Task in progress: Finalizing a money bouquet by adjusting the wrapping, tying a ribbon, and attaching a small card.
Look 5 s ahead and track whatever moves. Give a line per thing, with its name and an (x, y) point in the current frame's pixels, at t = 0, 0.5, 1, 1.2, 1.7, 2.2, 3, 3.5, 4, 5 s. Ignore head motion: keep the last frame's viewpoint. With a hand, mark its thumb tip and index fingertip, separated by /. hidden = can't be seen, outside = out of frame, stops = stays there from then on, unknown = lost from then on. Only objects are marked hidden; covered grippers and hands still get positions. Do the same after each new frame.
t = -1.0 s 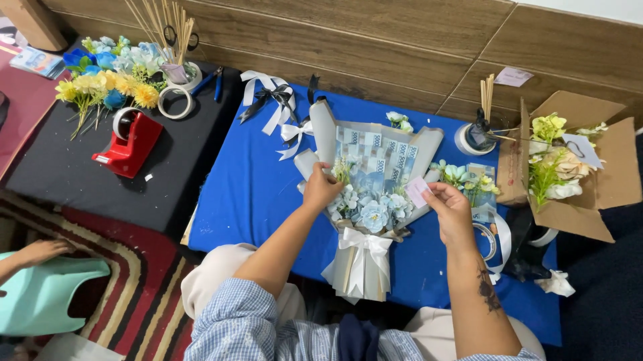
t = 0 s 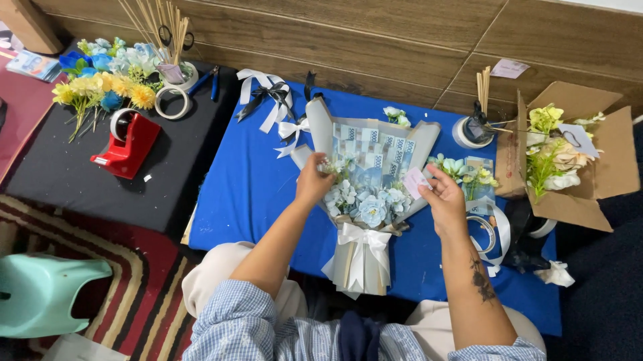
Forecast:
small pink card: (416, 183) (421, 187) (376, 206) (377, 201) (402, 180) (363, 184) (352, 175) (381, 142) (379, 146) (379, 151)
left hand: (334, 177)/(325, 156) (371, 207)/(372, 197) (372, 205)/(372, 187) (370, 200)/(368, 187) (327, 182)/(329, 179) (355, 194)/(349, 177) (347, 183)/(342, 167) (319, 167)/(317, 159) (340, 177)/(329, 173) (338, 172)/(332, 161)
right hand: (417, 186)/(428, 167) (417, 187)/(421, 180) (379, 208)/(388, 179) (381, 206)/(385, 189) (407, 187)/(412, 171) (370, 188)/(377, 178) (358, 172)/(360, 168) (392, 144)/(394, 141) (388, 147)/(392, 144) (388, 150)/(392, 147)

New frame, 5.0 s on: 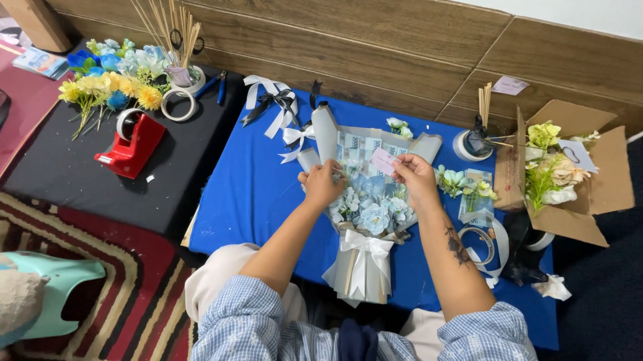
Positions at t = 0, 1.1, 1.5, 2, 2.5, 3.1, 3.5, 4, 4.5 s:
small pink card: (385, 161) (377, 167) (374, 167) (355, 171) stops
left hand: (343, 181)/(337, 170) (342, 166)/(340, 164) (343, 164)/(345, 163) (351, 168)/(353, 163) (353, 170)/(355, 167) (355, 171)/(357, 166) (348, 164)/(355, 164) (356, 171)/(353, 167) (355, 169)/(355, 156)
right hand: (394, 161)/(397, 159) (385, 165)/(388, 161) (384, 166)/(385, 160) (358, 171)/(360, 164) (356, 167)/(358, 158) (357, 170)/(358, 161) (358, 169)/(360, 160) (357, 167)/(359, 165) (360, 168)/(358, 166)

